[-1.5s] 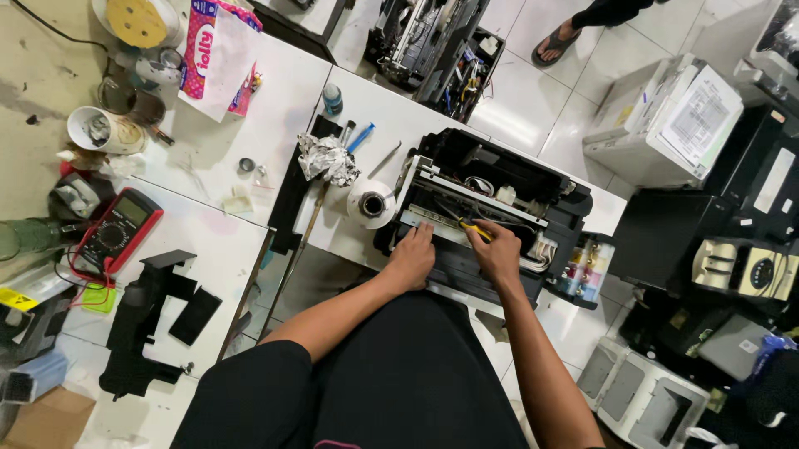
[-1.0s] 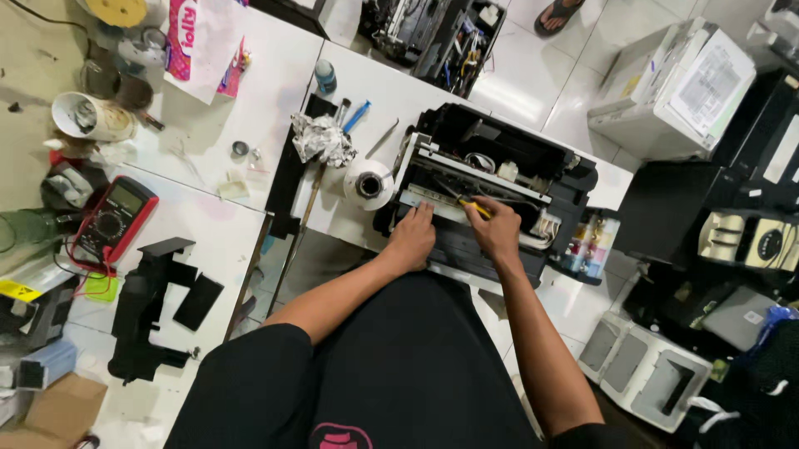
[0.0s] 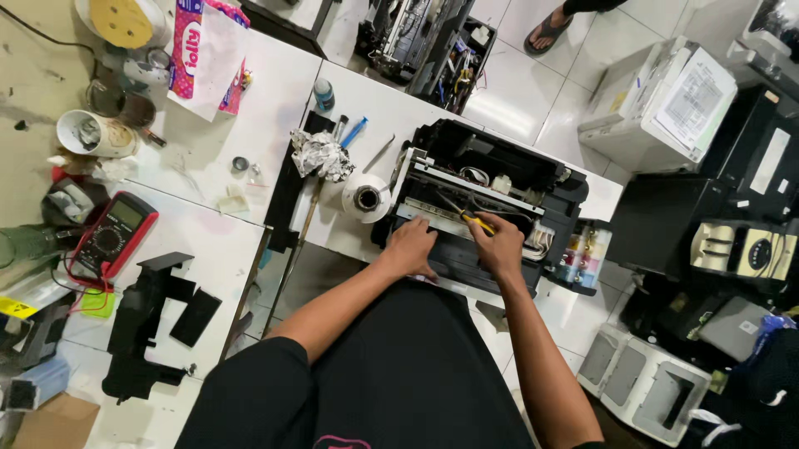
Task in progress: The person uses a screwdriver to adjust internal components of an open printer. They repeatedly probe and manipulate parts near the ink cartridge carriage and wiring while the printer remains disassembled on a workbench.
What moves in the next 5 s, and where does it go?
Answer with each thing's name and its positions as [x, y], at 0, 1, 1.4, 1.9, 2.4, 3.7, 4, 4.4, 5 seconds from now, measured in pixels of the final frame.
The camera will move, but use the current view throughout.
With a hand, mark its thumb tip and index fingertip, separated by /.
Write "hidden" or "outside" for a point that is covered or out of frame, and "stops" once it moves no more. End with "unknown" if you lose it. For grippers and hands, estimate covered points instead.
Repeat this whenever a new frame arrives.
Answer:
yellow-handled screwdriver: [464, 215] [486, 236] [499, 235] [503, 243] [492, 244] [489, 253] [488, 251] [485, 253] [491, 273]
left hand: [435, 278]/[433, 234] [419, 188]/[422, 190] [423, 189]/[423, 192] [432, 193]/[425, 193] [442, 196]/[436, 199] [466, 201]/[460, 194] [461, 201]/[457, 195] [461, 203]/[458, 198] [474, 224]/[472, 219]
right hand: [470, 222]/[475, 211] [492, 242]/[497, 232] [505, 242]/[508, 230] [508, 249]/[511, 237] [498, 253]/[502, 240] [494, 268]/[502, 255] [493, 269]/[499, 256] [493, 270]/[498, 258] [506, 289]/[500, 280]

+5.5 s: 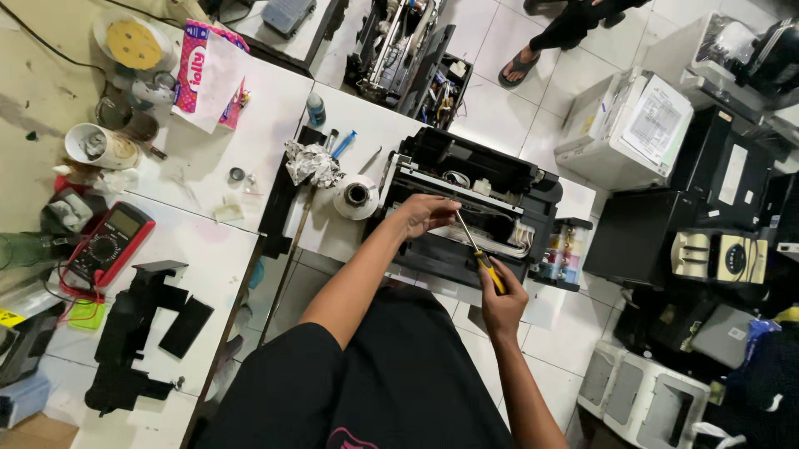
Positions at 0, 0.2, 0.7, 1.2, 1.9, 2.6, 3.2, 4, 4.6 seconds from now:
yellow-handled screwdriver: [478, 252] [479, 251] [476, 252] [479, 243] [448, 213] [454, 218] [441, 215] [456, 219] [466, 220]
left hand: [459, 207]/[455, 204] [459, 206]/[455, 203] [456, 207]/[450, 203] [451, 225]/[440, 216] [438, 266]/[425, 235] [406, 198]/[407, 200] [402, 193]/[400, 197] [409, 196]/[404, 202] [409, 194]/[402, 197]
right hand: [481, 268]/[492, 256] [484, 268]/[493, 256] [483, 266]/[486, 257] [482, 255]/[491, 244] [451, 221]/[455, 212] [458, 225]/[462, 215] [442, 224]/[446, 211] [459, 229]/[463, 217] [469, 228]/[473, 218]

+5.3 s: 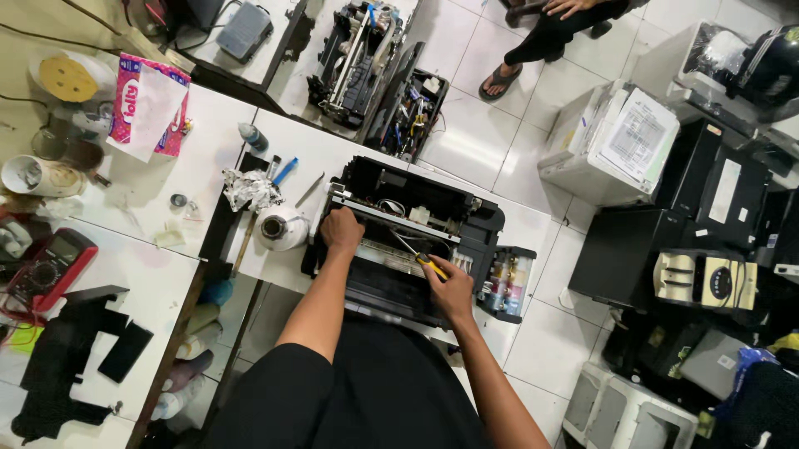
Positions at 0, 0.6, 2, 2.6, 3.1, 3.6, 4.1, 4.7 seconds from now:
yellow-handled screwdriver: [421, 258] [424, 257] [406, 253] [432, 253] [431, 253] [410, 256] [404, 275] [405, 277]
left hand: [358, 226]/[352, 226] [354, 226]/[347, 225] [393, 273]/[385, 267] [388, 272]/[388, 265] [395, 260]/[393, 254] [399, 240]/[397, 233] [403, 222]/[402, 216] [401, 222]/[399, 220]
right hand: [424, 266]/[428, 254] [428, 266]/[431, 254] [385, 263]/[389, 270] [401, 262]/[404, 258] [401, 257]/[406, 254] [387, 262]/[388, 266] [397, 285]/[395, 290] [398, 288]/[405, 277]

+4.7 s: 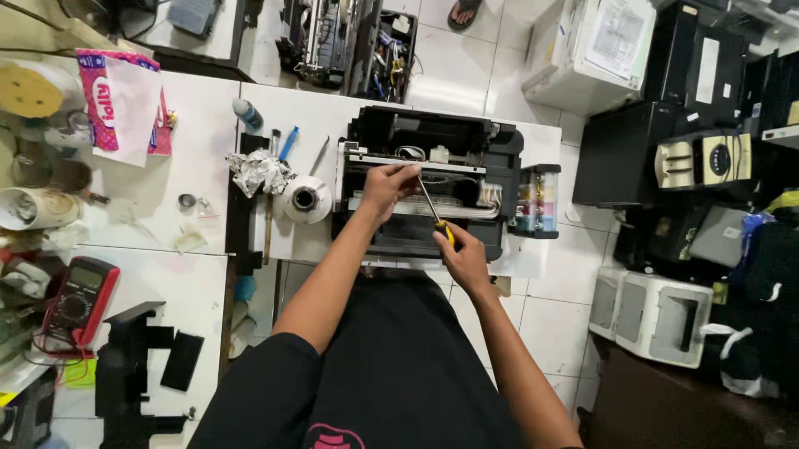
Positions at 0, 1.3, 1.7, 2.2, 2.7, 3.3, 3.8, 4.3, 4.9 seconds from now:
yellow-handled screwdriver: [438, 222] [403, 211] [396, 212] [379, 196] [376, 189] [388, 192] [403, 201] stops
left hand: [421, 169]/[417, 167] [376, 190]/[380, 197] [376, 192]/[383, 197] [383, 192]/[388, 189] [381, 194]/[390, 190] [407, 238]/[385, 208] stops
right hand: [435, 234]/[438, 222] [414, 225]/[408, 209] [406, 224]/[398, 206] [390, 201]/[379, 191] [388, 193]/[375, 186] [401, 200]/[390, 190] [411, 209]/[405, 194] stops

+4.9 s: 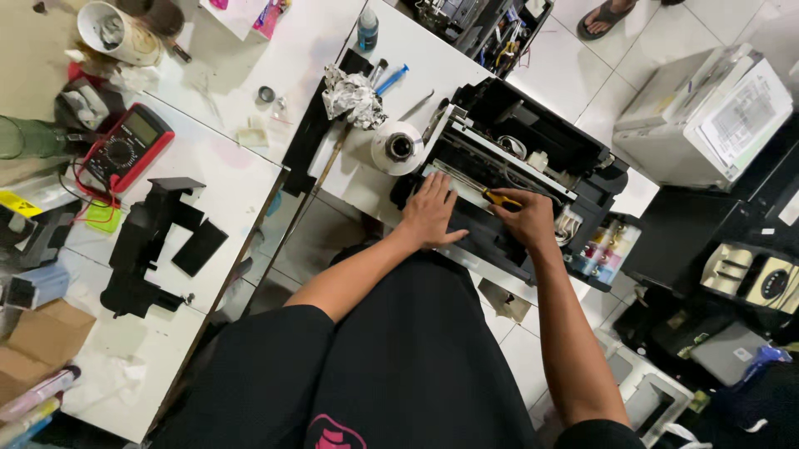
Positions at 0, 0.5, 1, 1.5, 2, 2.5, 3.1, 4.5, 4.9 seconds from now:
yellow-handled screwdriver: [487, 192] [488, 193] [481, 188] [483, 187] [483, 187] [486, 188] [479, 172] [484, 161] [481, 159]
right hand: [491, 206]/[492, 188] [491, 206]/[492, 189] [486, 200]/[487, 183] [486, 197]/[486, 180] [487, 194]/[486, 179] [488, 197]/[488, 181] [483, 184]/[480, 168] [491, 173]/[489, 156] [487, 171]/[484, 155]

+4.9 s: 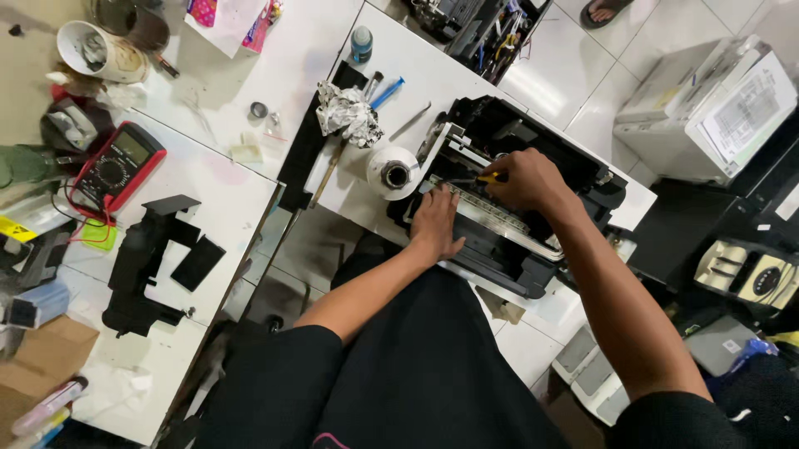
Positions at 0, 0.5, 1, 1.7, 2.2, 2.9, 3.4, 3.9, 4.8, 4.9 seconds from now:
yellow-handled screwdriver: [479, 178] [484, 181] [516, 209] [526, 224] [531, 229] [527, 229] [528, 228] [537, 216] [544, 194] [540, 192]
left hand: [466, 237]/[457, 193] [465, 237]/[448, 194] [439, 180]/[438, 175] [434, 161]/[435, 163] [437, 167]/[438, 170] [437, 168]/[438, 167] [450, 184]/[443, 173] [494, 209]/[491, 207] [480, 213]/[478, 207] [473, 208]/[474, 206]
right hand: [486, 191]/[483, 173] [489, 190]/[481, 174] [519, 219]/[517, 203] [530, 238]/[531, 220] [534, 243]/[539, 226] [530, 242]/[535, 225] [530, 240]/[534, 222] [507, 240]/[511, 241] [492, 210]/[510, 213] [488, 212]/[507, 213]

